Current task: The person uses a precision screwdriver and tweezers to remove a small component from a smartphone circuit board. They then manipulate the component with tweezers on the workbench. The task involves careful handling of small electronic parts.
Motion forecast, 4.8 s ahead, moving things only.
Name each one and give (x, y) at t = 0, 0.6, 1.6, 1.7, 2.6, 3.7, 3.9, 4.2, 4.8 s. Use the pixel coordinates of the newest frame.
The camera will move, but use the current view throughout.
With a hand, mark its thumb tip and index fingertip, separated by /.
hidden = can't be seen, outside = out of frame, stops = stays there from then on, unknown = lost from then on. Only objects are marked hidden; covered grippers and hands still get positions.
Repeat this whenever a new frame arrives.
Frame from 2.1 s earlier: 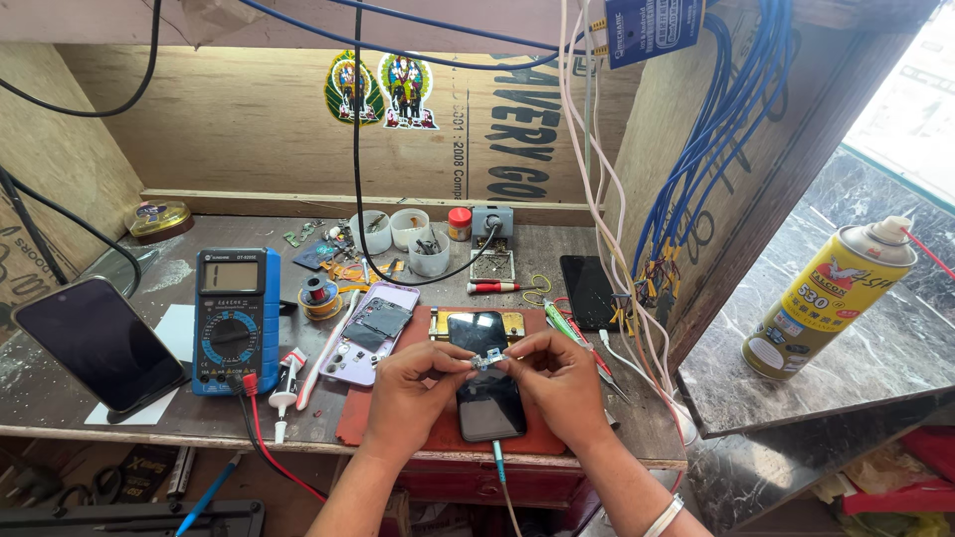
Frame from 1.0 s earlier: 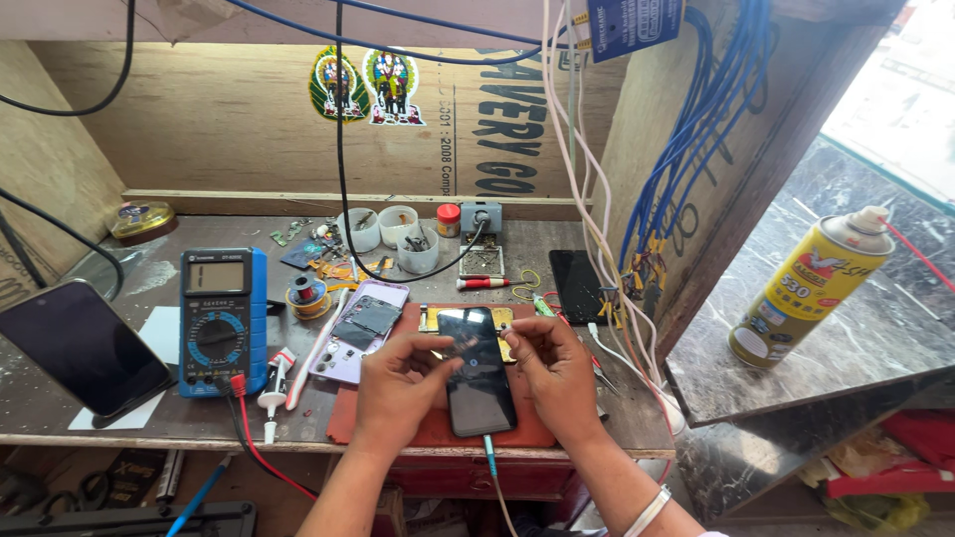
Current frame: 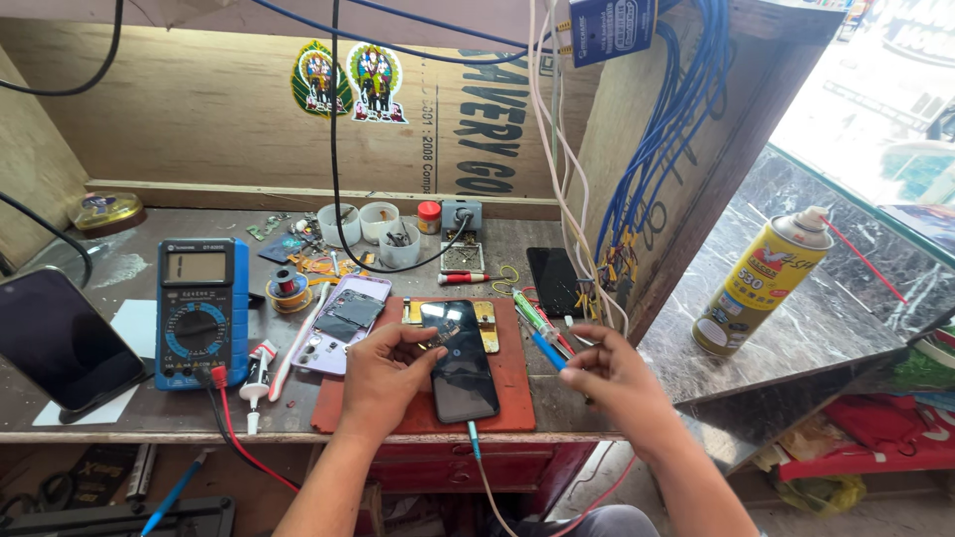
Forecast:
blue-handled precision tool: (555, 358) (482, 369) (493, 364) (481, 376) (477, 377) (484, 367) (485, 367) (473, 381) (473, 378)
right hand: (566, 378)/(574, 334) (466, 363)/(463, 345) (476, 360)/(470, 347) (466, 372)/(461, 353) (460, 376)/(453, 353) (469, 369)/(460, 345) (470, 367)/(461, 345) (457, 386)/(446, 360) (459, 381)/(450, 358)

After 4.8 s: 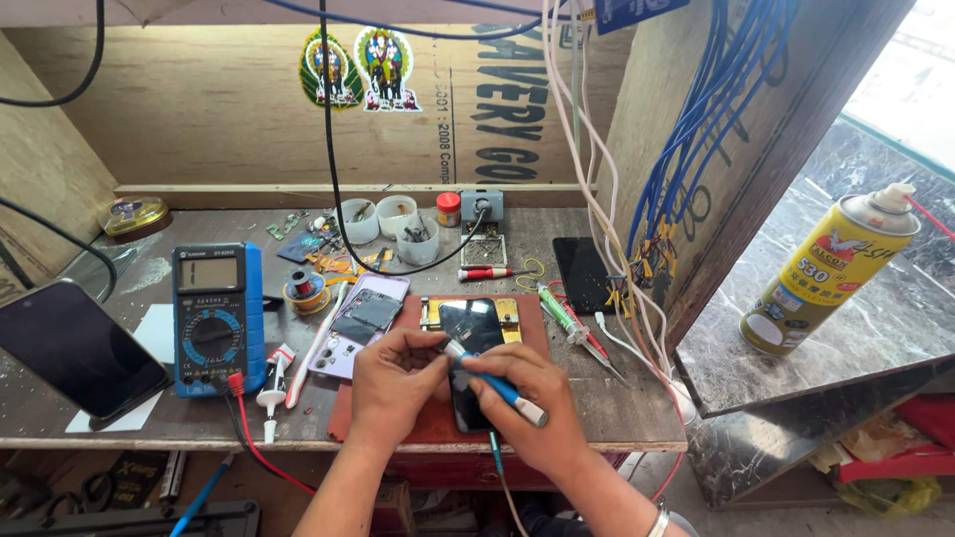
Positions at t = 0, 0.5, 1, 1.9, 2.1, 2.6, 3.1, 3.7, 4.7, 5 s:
blue-handled precision tool: (495, 383) (508, 377) (512, 378) (518, 368) (523, 362) (513, 367) (518, 362) (508, 375) (493, 387) (508, 372)
left hand: (451, 355)/(447, 341) (455, 356)/(447, 339) (456, 359)/(450, 346) (455, 359)/(447, 357) (456, 359)/(448, 357) (453, 354)/(448, 355) (451, 354)/(447, 354) (449, 356)/(446, 354) (432, 344)/(438, 353) (433, 344)/(437, 355)
right hand: (481, 386)/(472, 362) (492, 376)/(482, 360) (496, 378)/(487, 365) (499, 369)/(490, 349) (504, 364)/(496, 343) (494, 368)/(487, 346) (502, 361)/(493, 349) (493, 378)/(481, 362) (477, 389)/(465, 365) (491, 372)/(482, 349)

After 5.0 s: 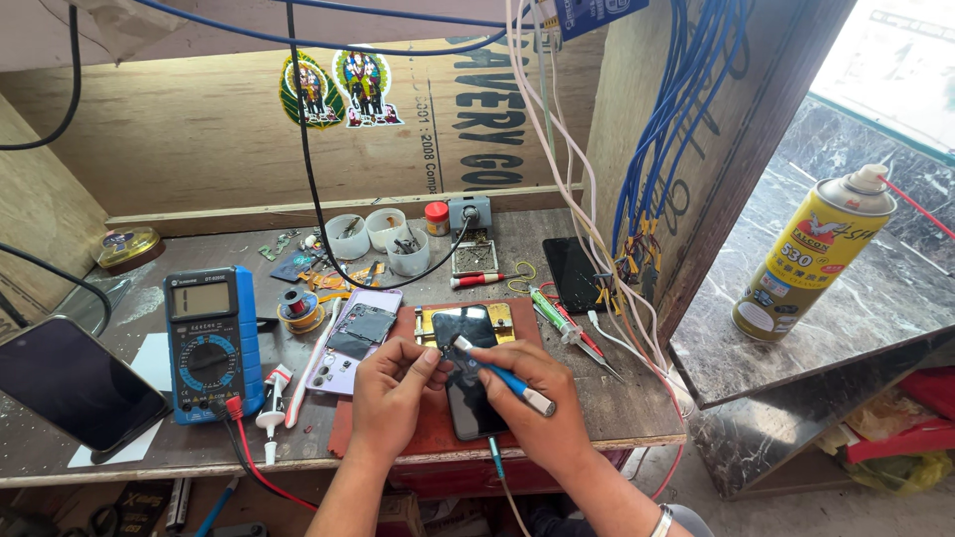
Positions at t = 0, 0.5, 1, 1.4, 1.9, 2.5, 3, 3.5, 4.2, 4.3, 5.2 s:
small phone circuit board: (449, 364) (451, 367) (468, 367) (472, 364) (451, 356) (447, 360) (445, 361) (447, 358) (449, 354) (446, 355) (447, 363)
blue-handled precision tool: (504, 376) (512, 372) (523, 356) (533, 357) (522, 365) (508, 377) (505, 378) (509, 372) (507, 376) (501, 383) (492, 382)
left hand: (430, 353)/(435, 364) (428, 351)/(431, 364) (450, 364)/(448, 375) (466, 386)/(453, 347) (455, 372)/(446, 356) (457, 371)/(448, 358) (454, 370)/(445, 358) (453, 372)/(444, 360) (452, 366)/(444, 356) (449, 364)/(443, 356) (444, 353)/(437, 354)
right hand: (488, 378)/(477, 355) (494, 371)/(483, 350) (495, 365)/(492, 341) (500, 362)/(504, 342) (501, 360)/(491, 343) (485, 380)/(479, 355) (482, 378)/(477, 354) (487, 374)/(482, 350) (484, 376)/(477, 352) (481, 379)/(474, 354) (476, 378)/(474, 355)

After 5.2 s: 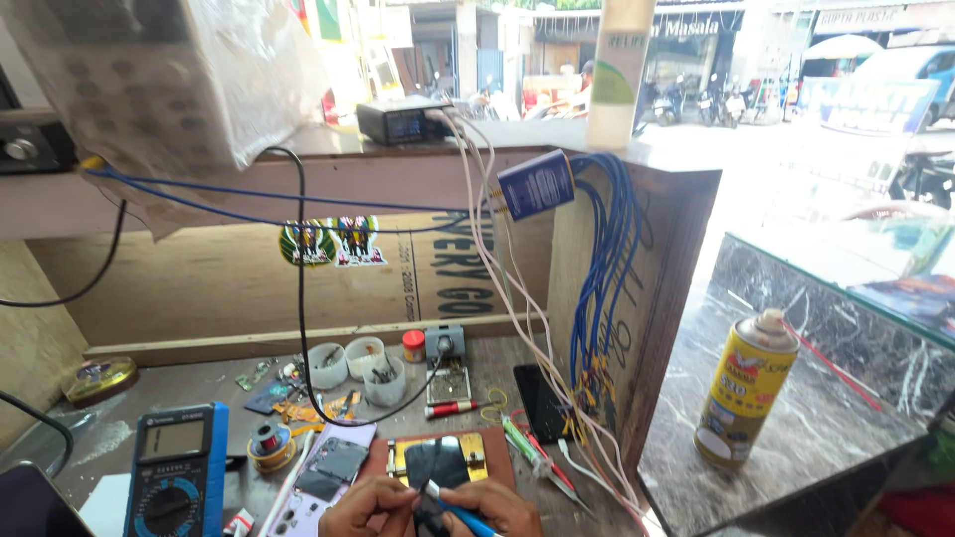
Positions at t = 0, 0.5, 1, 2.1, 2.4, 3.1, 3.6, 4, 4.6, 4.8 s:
blue-handled precision tool: (466, 516) (466, 501) (452, 496) (478, 520) (466, 523) (472, 529) (479, 526) (485, 520) (474, 530) (468, 531)
left hand: (416, 483)/(408, 484) (448, 489)/(441, 479) (448, 484)/(445, 478) (433, 497)/(422, 497) (435, 515)/(432, 503) (422, 497)/(414, 498) stops
right hand: (449, 512)/(447, 485) (447, 498)/(444, 481) (451, 485)/(447, 470) (456, 506)/(456, 489) (445, 514)/(447, 501) (452, 517)/(450, 503) (463, 516)/(461, 498) (462, 513)/(460, 496) (448, 521)/(447, 505) (445, 523)/(444, 507)

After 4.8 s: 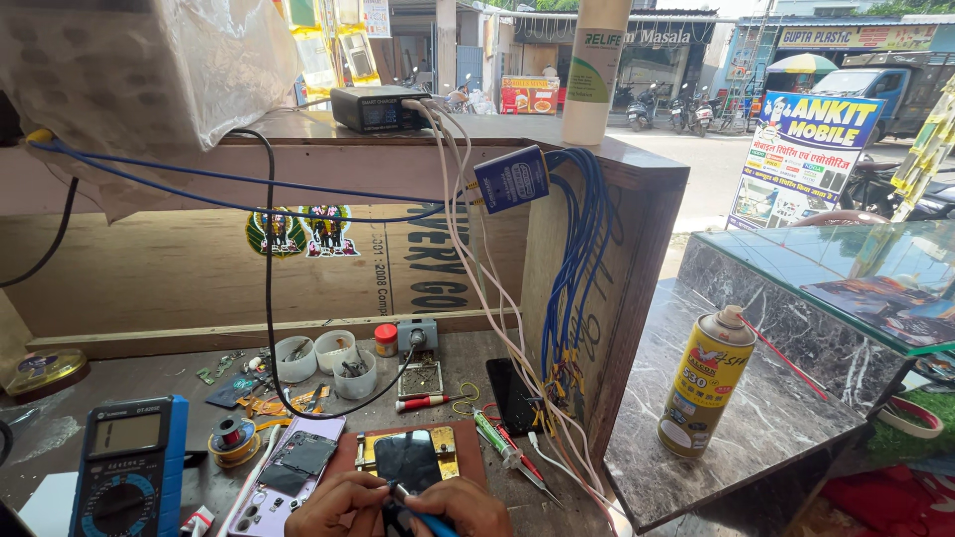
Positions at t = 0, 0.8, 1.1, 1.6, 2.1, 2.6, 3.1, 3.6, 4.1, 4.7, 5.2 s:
small phone circuit board: (391, 488) (395, 488) (393, 492) (394, 490) (396, 496) (405, 485) (418, 490) (415, 486) (415, 492) (402, 483) (387, 470)
blue-handled precision tool: (437, 524) (436, 510) (427, 510) (433, 508) (452, 510) (476, 480) (474, 493) (478, 489) (475, 491) (463, 502) (465, 490)
left hand: (387, 488)/(386, 486) (407, 488)/(406, 477) (421, 481)/(416, 474) (416, 482)/(414, 473) (405, 490)/(403, 481) (381, 493)/(381, 486) (414, 511)/(406, 496) (413, 502)/(405, 474) (413, 508)/(407, 477) (396, 493)/(384, 452) (390, 489)/(385, 454)
right hand: (414, 517)/(414, 500) (417, 501)/(420, 487) (415, 503)/(414, 490) (414, 504)/(418, 489) (427, 499)/(423, 492) (454, 471)/(446, 449) (434, 495)/(440, 478) (440, 488)/(441, 471) (434, 497)/(440, 473) (421, 512)/(425, 485) (436, 496)/(432, 474)

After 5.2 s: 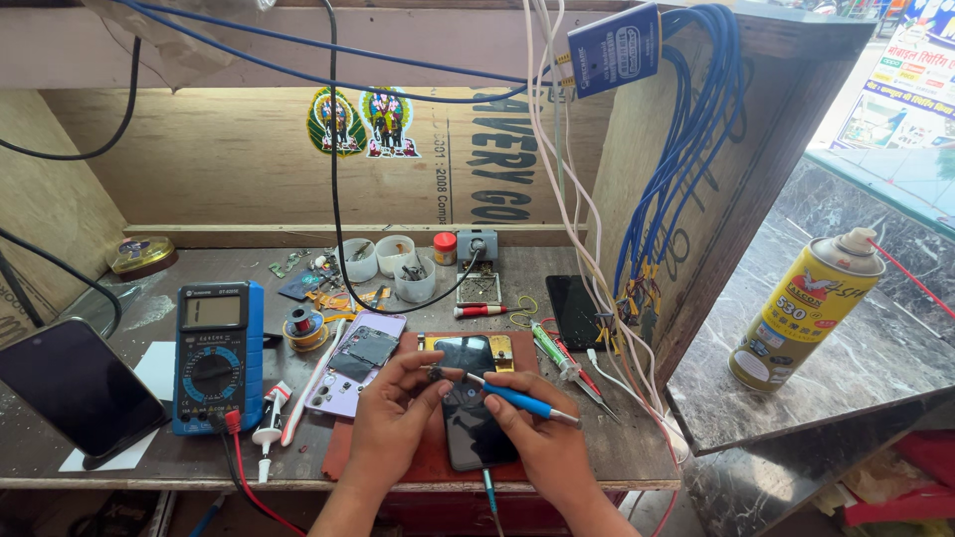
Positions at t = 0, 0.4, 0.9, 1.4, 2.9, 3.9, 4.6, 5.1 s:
left hand: (446, 391)/(441, 359) (452, 399)/(425, 346) (451, 396)/(407, 329) (453, 397)/(411, 329) (448, 392)/(413, 329) (438, 384)/(383, 324) (438, 384)/(395, 330) (441, 387)/(399, 332)

